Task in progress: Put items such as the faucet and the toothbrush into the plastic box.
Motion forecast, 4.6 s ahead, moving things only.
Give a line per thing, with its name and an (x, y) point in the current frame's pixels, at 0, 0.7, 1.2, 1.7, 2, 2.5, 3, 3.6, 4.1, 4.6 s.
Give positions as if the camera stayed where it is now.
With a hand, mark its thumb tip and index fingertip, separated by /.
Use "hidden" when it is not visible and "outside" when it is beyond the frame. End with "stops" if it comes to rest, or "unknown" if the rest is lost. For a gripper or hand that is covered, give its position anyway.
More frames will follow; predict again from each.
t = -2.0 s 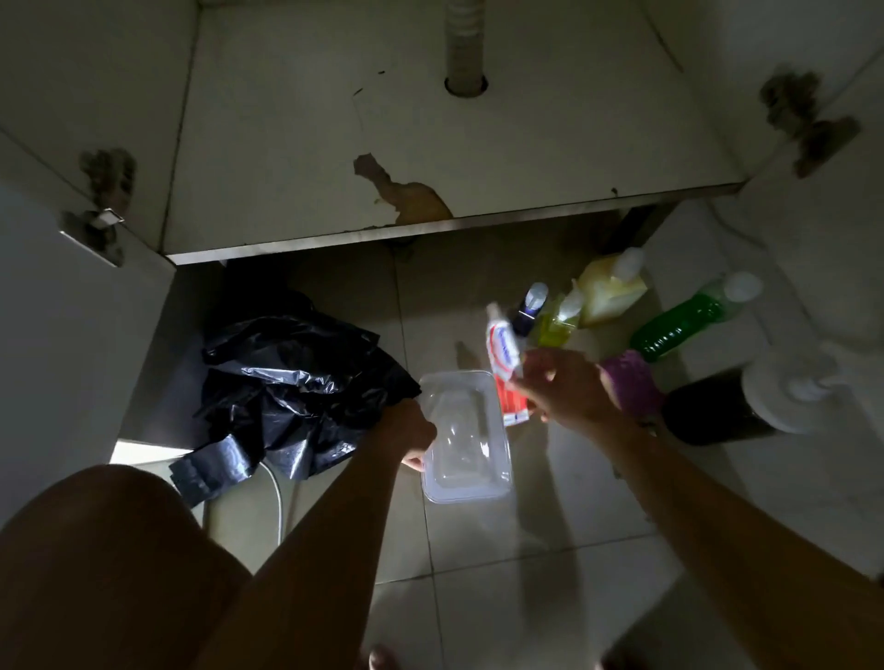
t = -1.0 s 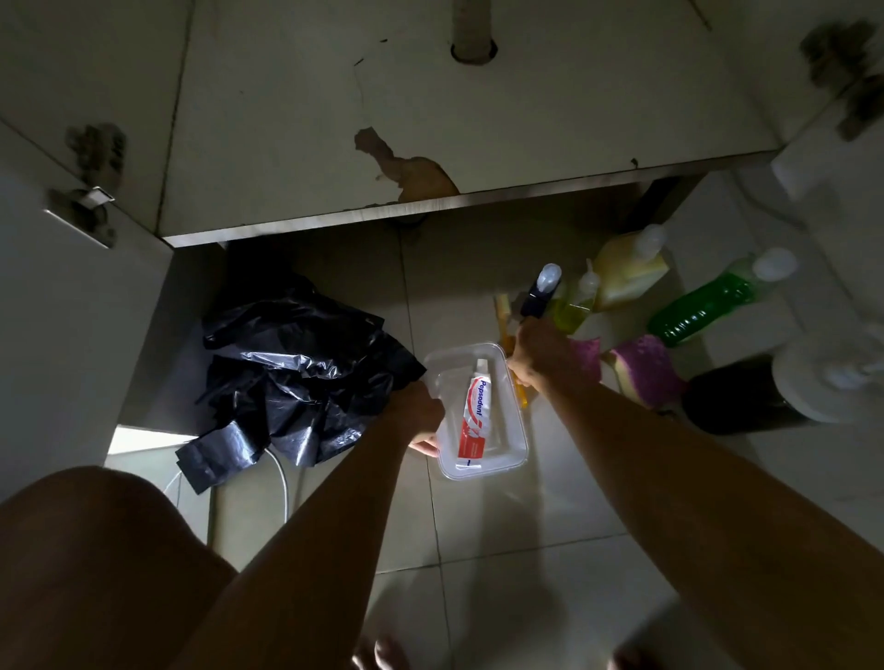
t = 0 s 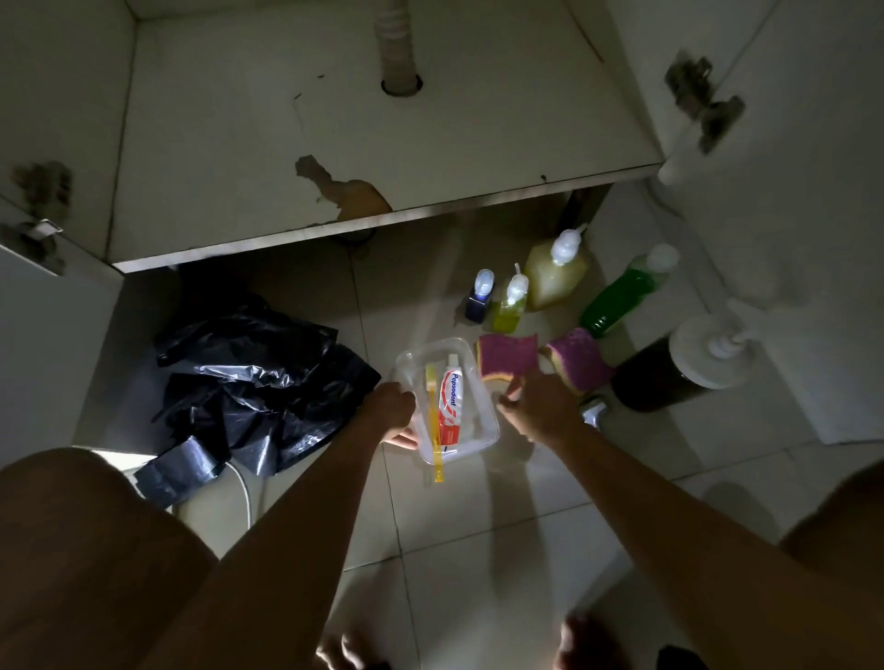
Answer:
clear plastic box: (446, 401) (455, 399) (451, 409) (449, 406) (452, 401) outside hidden hidden hidden hidden
red and white toothpaste tube: (450, 403) (450, 403) (450, 403) (443, 423) (444, 417) hidden hidden hidden hidden hidden
yellow toothbrush: (435, 423) (435, 423) (435, 423) (437, 423) (438, 421) (327, 80) hidden hidden hidden hidden
chrome sprayer faucet: (593, 413) (540, 417) (456, 394) (454, 404) (456, 399) outside hidden hidden hidden hidden
left hand: (408, 401)/(415, 406) (414, 396)/(420, 401) (416, 395)/(413, 395) (411, 398)/(411, 394) (415, 395)/(413, 393) (297, 84)/(315, 158) unknown
right hand: (500, 395)/(510, 395) (528, 432)/(540, 419) (444, 414)/(458, 388) (487, 414)/(493, 409) (473, 418)/(489, 415) (568, 115)/(558, 181) unknown

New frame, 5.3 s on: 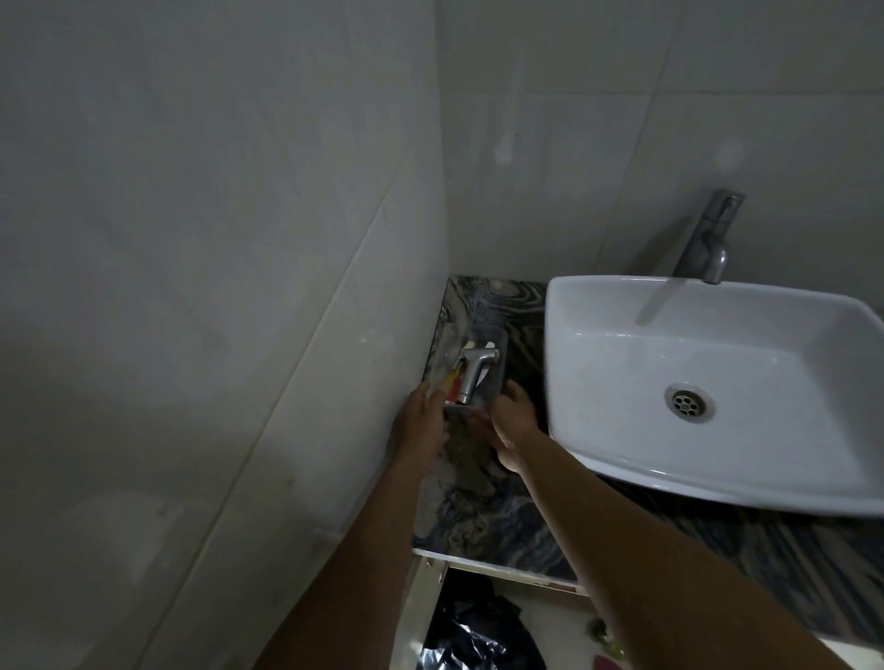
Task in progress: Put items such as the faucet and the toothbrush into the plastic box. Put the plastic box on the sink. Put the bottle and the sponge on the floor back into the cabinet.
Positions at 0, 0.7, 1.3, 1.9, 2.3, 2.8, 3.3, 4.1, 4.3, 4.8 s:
clear plastic box: (474, 372) (463, 354) (470, 369) (535, 458) hidden hidden hidden hidden hidden hidden
yellow toothbrush: (450, 378) (440, 372) (448, 382) (506, 471) hidden hidden hidden hidden hidden hidden
chrome sprayer faucet: (472, 370) (464, 358) (470, 369) (541, 455) hidden hidden hidden hidden hidden hidden
large dark pump bottle: outside outside outside outside outside outside outside outside outside (697, 648)
left hand: (440, 390)/(431, 379) (450, 379)/(447, 380) (445, 399)/(449, 394) outside outside outside outside outside outside (703, 666)/(693, 615)
right hand: (480, 400)/(482, 384) (473, 377)/(458, 376) (509, 420)/(486, 409) outside outside outside outside outside outside (696, 660)/(729, 614)

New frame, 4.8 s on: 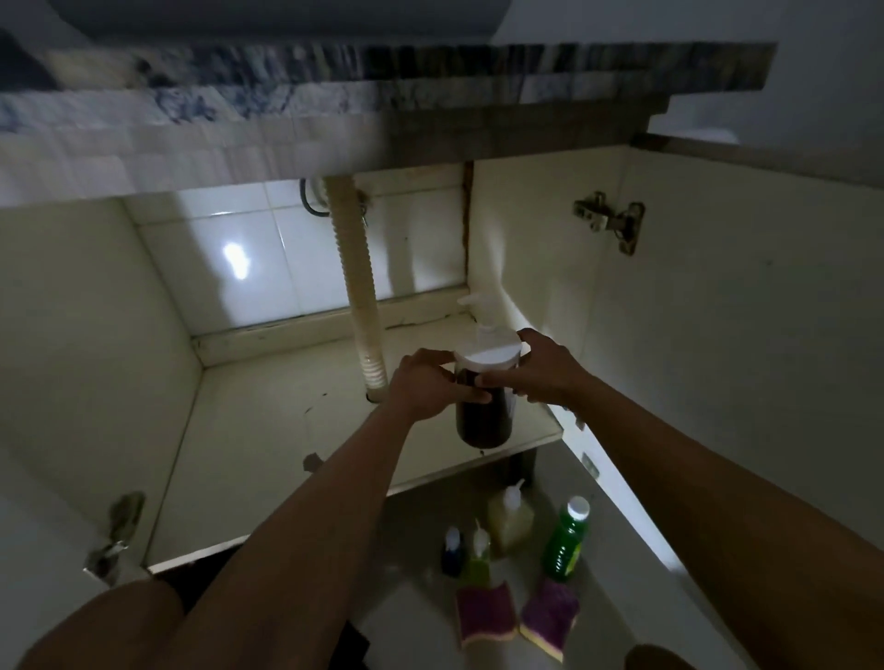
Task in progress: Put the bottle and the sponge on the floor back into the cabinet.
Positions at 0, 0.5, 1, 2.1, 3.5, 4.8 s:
large dark pump bottle: (485, 391) (471, 349) (470, 325) (472, 307) stops
pale yellow pump bottle: (510, 518) (510, 518) (510, 518) (510, 518) (525, 505) (487, 341)
green dish soap bottle: (565, 541) (565, 541) (565, 541) (565, 541) (573, 517) (506, 347)
left hand: (494, 399)/(474, 370) (479, 343)/(465, 319) (471, 317)/(461, 301) (518, 397)/(517, 393) (532, 514)/(514, 483) (495, 338)/(483, 320)
right hand: (474, 380)/(504, 338) (462, 330)/(494, 299) (471, 312)/(483, 288) (557, 433)/(543, 412) (566, 514)/(584, 482) (497, 333)/(522, 315)

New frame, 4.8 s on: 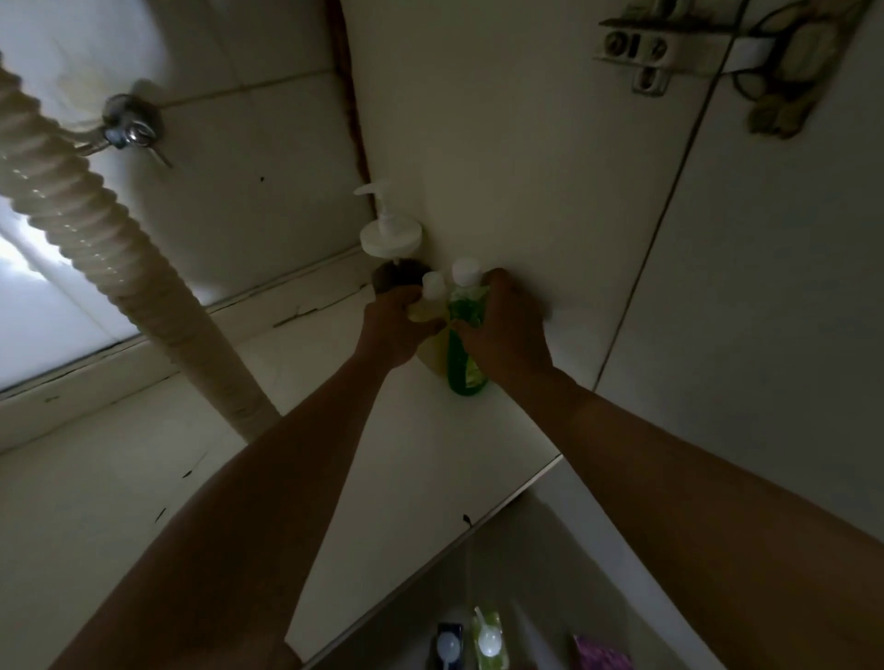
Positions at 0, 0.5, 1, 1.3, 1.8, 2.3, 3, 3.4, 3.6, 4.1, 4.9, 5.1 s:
small blue pump bottle: (447, 646) (447, 646) (447, 646) (447, 646) (447, 650) (446, 642) (457, 636) (501, 503) (472, 446) (464, 395) (479, 370) (479, 372)
small yellow-green pump bottle: (489, 642) (489, 642) (489, 642) (489, 642) (490, 640) (487, 628) (519, 617) (552, 487) (522, 448) (505, 418) (511, 393) (510, 394)
left hand: (445, 323)/(420, 294) (441, 334)/(421, 295) (403, 368)/(404, 332) (475, 491)/(478, 486) outside/(424, 637) outside/(453, 656) outside/(452, 666) (504, 524)/(469, 524) (476, 457)/(446, 460) (465, 406)/(448, 385) (481, 391)/(465, 372) (479, 391)/(463, 370)
right hand: (451, 321)/(483, 282) (444, 310)/(488, 279) (469, 332)/(491, 281) (519, 535)/(518, 507) outside/(503, 602) (498, 663)/(483, 602) (508, 650)/(530, 588) (532, 511)/(561, 455) (514, 454)/(540, 406) (496, 439)/(515, 427) (508, 405)/(525, 400) (504, 406)/(527, 399)

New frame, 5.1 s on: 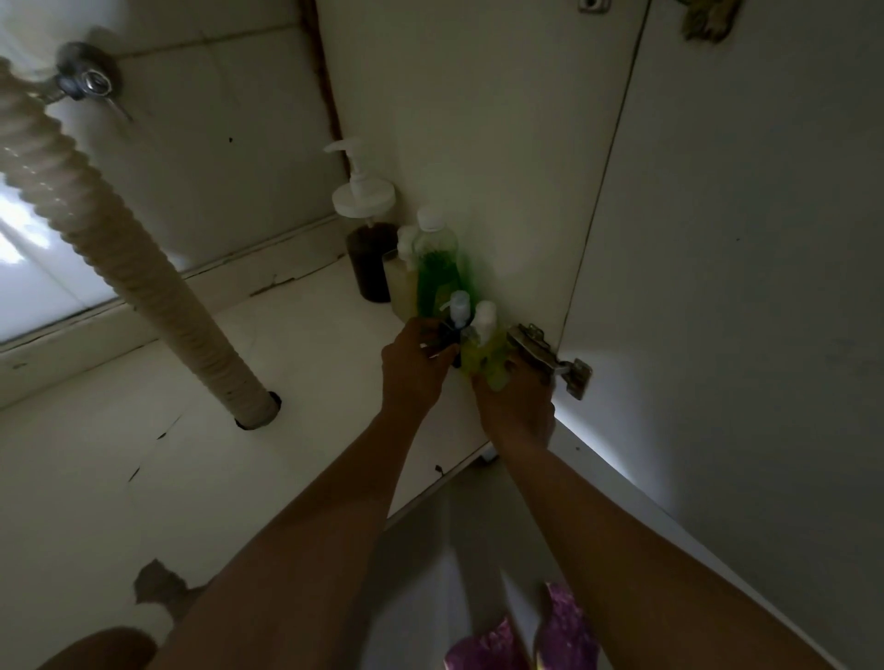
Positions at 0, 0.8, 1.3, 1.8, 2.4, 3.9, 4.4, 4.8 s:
purple and yellow sponge: (485, 651) (490, 659) (494, 647) (493, 556) (411, 406) (391, 419) (385, 411) (405, 399)
purple and yellow sponge: (565, 631) (563, 631) (560, 630) (554, 553) (535, 489) (384, 394) (376, 383) (396, 378)
left hand: (452, 349)/(437, 329) outside/(488, 610) outside/(475, 626) (516, 621)/(490, 568) (418, 459)/(388, 392) (401, 420)/(323, 362) (362, 457)/(289, 374) outside
right hand: (477, 361)/(500, 356) (552, 617)/(611, 576) (537, 613)/(607, 593) (546, 581)/(583, 542) (537, 530)/(530, 477) (401, 409)/(385, 378) (405, 429)/(381, 378) outside/(387, 656)

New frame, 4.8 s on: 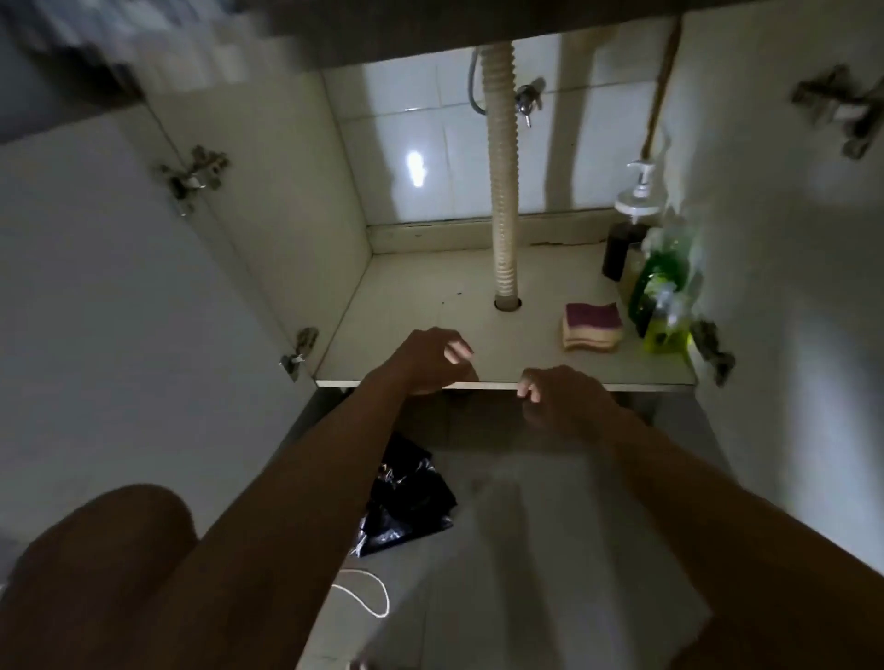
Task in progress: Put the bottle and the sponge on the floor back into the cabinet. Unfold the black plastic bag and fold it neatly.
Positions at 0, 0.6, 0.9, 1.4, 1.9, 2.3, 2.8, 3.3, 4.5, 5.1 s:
black plastic bag: (403, 500) (403, 500) (387, 499) (381, 489) (382, 481) (387, 487) (383, 490) (382, 450) (457, 392) (551, 354)
left hand: (469, 372)/(471, 362) (335, 479)/(341, 450) (343, 464)/(353, 440) (327, 429)/(334, 429) (301, 429)/(302, 427) (356, 487)/(341, 485) (352, 461)/(342, 475) (299, 369)/(307, 378) (448, 300)/(448, 292) (473, 298)/(478, 274)
right hand: (528, 406)/(523, 396) (405, 483)/(409, 466) (387, 486)/(396, 444) (368, 468)/(384, 445) (403, 461)/(425, 460) (378, 435)/(387, 446) (378, 479)/(374, 460) (370, 497)/(379, 488) (459, 307)/(473, 266) (663, 277)/(657, 263)

